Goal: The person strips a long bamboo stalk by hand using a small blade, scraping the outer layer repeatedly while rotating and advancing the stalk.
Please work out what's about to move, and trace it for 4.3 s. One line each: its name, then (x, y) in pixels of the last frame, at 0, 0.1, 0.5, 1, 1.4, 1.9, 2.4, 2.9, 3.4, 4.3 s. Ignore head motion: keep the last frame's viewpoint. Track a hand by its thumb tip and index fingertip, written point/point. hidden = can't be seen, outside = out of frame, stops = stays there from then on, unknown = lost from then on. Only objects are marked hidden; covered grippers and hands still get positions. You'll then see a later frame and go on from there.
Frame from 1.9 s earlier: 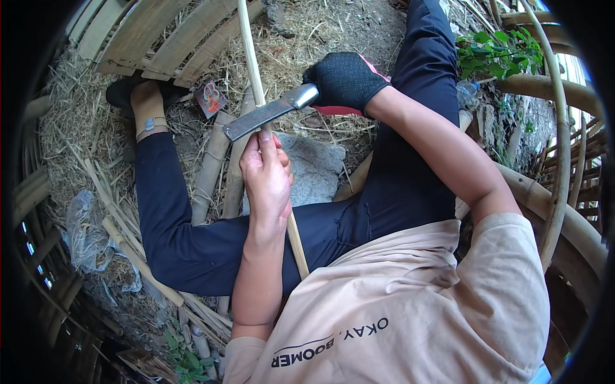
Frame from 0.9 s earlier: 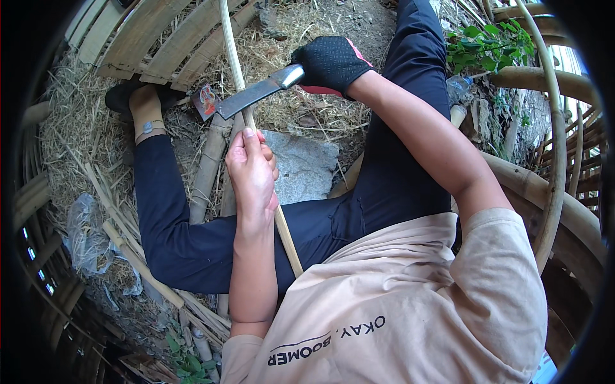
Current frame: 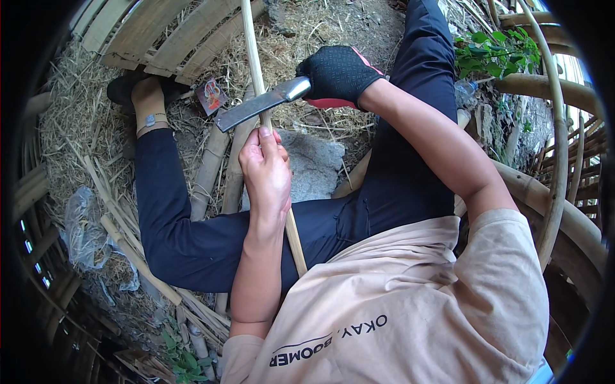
metal knife: (283, 93) (280, 92) (297, 41) (288, 95) (290, 54) (286, 93) (284, 97) (289, 62) (295, 79) (287, 80)
right hand: (306, 92)/(306, 85) (305, 90)/(306, 84) (318, 51)/(320, 44) (312, 96)/(313, 90) (317, 63)/(316, 58) (309, 101)/(315, 93) (314, 89)/(314, 85) (318, 61)/(319, 55) (315, 87)/(319, 77) (317, 78)/(318, 72)

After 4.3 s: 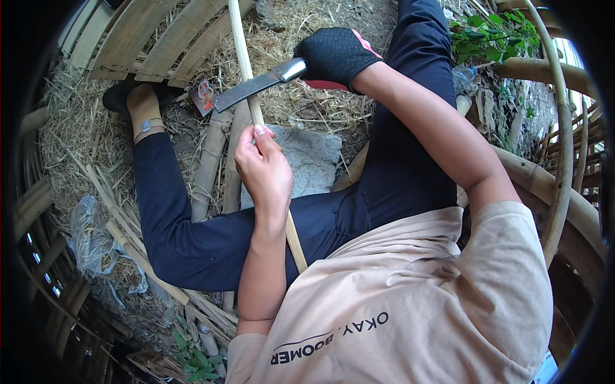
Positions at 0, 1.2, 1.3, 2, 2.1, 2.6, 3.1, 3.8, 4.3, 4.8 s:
long thin bamboo strip: (258, 119) (260, 119) (260, 119) (260, 123) (264, 122) (270, 125) (268, 123) (277, 123) (274, 113) (281, 111)
metal knife: (279, 75) (275, 75) (275, 74) outside outside (286, 97) (283, 46) (299, 52) (291, 17) (263, 30)
left hand: (259, 127)/(274, 137) (262, 128)/(276, 138) (262, 129)/(276, 138) (264, 132)/(279, 142) (267, 133)/(281, 143) (271, 133)/(283, 140) (271, 132)/(283, 139) (275, 131)/(289, 136) (271, 118)/(286, 127) (281, 110)/(296, 115)
right hand: (308, 71)/(310, 65) (308, 66)/(310, 62) (308, 65)/(310, 61) outside outside (319, 87)/(319, 82) (312, 41)/(317, 36) (316, 64)/(320, 52) (318, 29)/(326, 23) (303, 34)/(320, 21)

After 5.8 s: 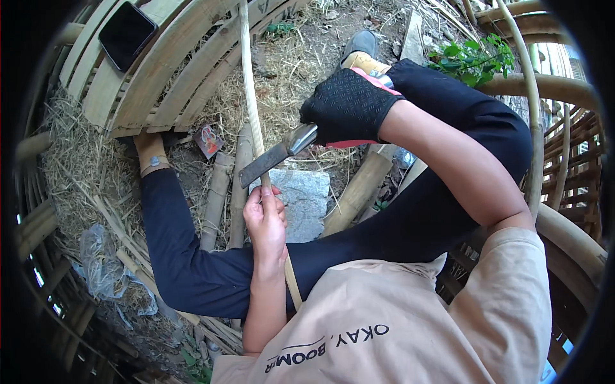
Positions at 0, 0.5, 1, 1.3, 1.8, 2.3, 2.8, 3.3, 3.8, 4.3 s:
long thin bamboo strip: (261, 161) (249, 152) (253, 143) (248, 142) (264, 144) (266, 144) (264, 144) (273, 141) (280, 139) (283, 141)
metal knife: (291, 145) (301, 143) (272, 114) (282, 115) (303, 92) (280, 114) (284, 123) (279, 123) (283, 126) (287, 126)
left hand: (267, 183)/(278, 190) (255, 178)/(264, 187) (261, 170)/(274, 173) (258, 165)/(270, 167) (278, 153)/(266, 159) (275, 157)/(287, 170) (275, 149)/(280, 166) (281, 140)/(287, 161) (289, 138)/(291, 159) (295, 142)/(293, 163)
right hand: (322, 136)/(325, 121) (333, 107)/(329, 101) (301, 94)/(299, 86) (317, 106)/(317, 91) (311, 122)/(327, 106) (301, 126)/(309, 116) (303, 131)/(312, 120) (302, 131)/(307, 122) (306, 132)/(308, 122) (308, 136)/(313, 121)

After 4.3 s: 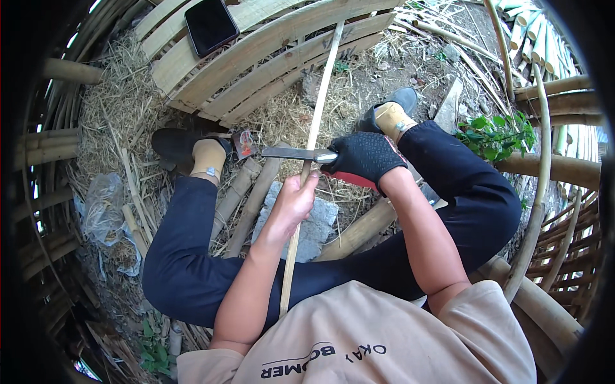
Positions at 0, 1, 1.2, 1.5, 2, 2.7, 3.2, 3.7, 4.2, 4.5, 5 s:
long thin bamboo strip: (307, 167) (306, 161) (305, 162) (303, 167) (290, 169) (290, 164) (289, 168) (290, 170) (293, 176) stops
metal knife: (313, 156) (321, 144) (326, 139) (347, 115) (312, 172) (310, 174) (314, 166) (317, 154) (313, 167) (314, 170) (333, 139)
left hand: (316, 171)/(309, 188) (303, 179)/(304, 198) (302, 180)/(303, 199) (299, 182)/(301, 202) (294, 175)/(295, 194) (291, 176)/(294, 196) (289, 175)/(295, 196) (290, 178)/(295, 199) (294, 175)/(299, 197) (294, 179)/(299, 202) (295, 180)/(301, 202)
right hand: (328, 169)/(336, 158) (340, 155)/(344, 154) (343, 149)/(347, 148) (355, 129)/(362, 127) (322, 178)/(330, 173) (327, 177)/(327, 171) (327, 171)/(331, 163) (330, 157)/(339, 152) (319, 173)/(331, 163) (327, 175)/(332, 169) (339, 149)/(350, 146)

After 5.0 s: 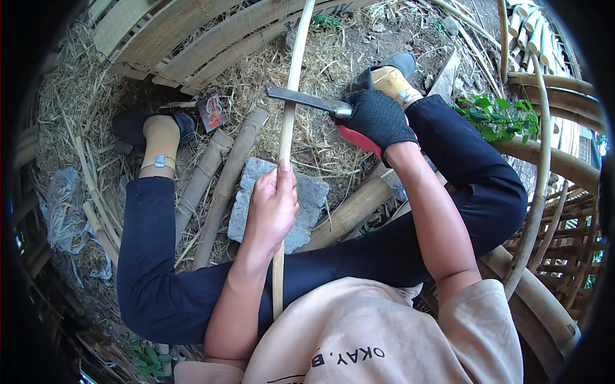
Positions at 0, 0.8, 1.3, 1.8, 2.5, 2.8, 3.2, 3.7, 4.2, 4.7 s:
long thin bamboo strip: (284, 154) (283, 155) (286, 150) (280, 155) (283, 150) (272, 150) (276, 153) (270, 155) (269, 154) (270, 159)
metal knife: (327, 106) (306, 137) (338, 87) (300, 144) (330, 85) (307, 108) (305, 124) (296, 151) (296, 137) (292, 151)
left hand: (284, 159)/(292, 187) (282, 157)/(291, 181) (283, 163)/(291, 191) (278, 157)/(290, 184) (279, 157)/(288, 185) (267, 152)/(282, 163) (269, 157)/(284, 168) (269, 163)/(283, 178) (268, 169)/(282, 185) (263, 156)/(276, 174)
right hand: (335, 118)/(347, 115) (325, 143)/(327, 136) (343, 101)/(356, 100) (313, 154)/(324, 143) (335, 106)/(346, 99) (314, 128)/(327, 114) (314, 142)/(327, 127) (322, 155)/(322, 151) (317, 137)/(323, 132) (311, 155)/(314, 147)

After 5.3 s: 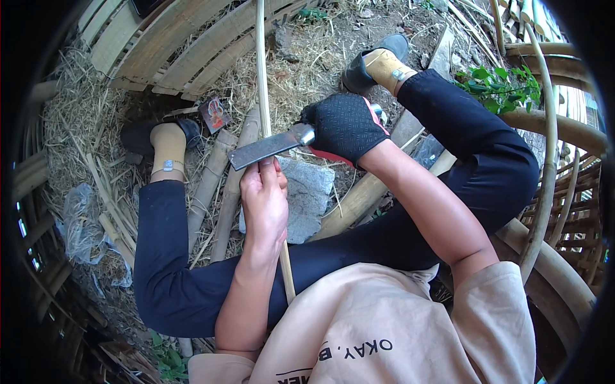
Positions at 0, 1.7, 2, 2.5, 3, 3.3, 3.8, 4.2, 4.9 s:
long thin bamboo strip: (268, 146) (273, 140) (276, 140) (283, 141) (289, 134) (291, 134) (264, 135) stops
metal knife: (291, 139) (302, 105) (307, 101) (303, 104) (336, 50) (326, 61) (304, 85) (300, 87) (304, 84)
left hand: (263, 152)/(279, 169) (270, 160)/(283, 174) (274, 165)/(287, 181) (280, 164)/(293, 178) (286, 177)/(296, 193) (285, 172)/(297, 187) (131, 11)/(110, 25) outside (103, 24)/(95, 41)
right hand: (312, 137)/(315, 129) (323, 107)/(325, 106) (327, 100)/(331, 97) (311, 112)/(323, 103) (348, 69)/(356, 71) (329, 76)/(343, 73) (308, 101)/(320, 98) (309, 100)/(320, 97) (313, 98)/(326, 94)

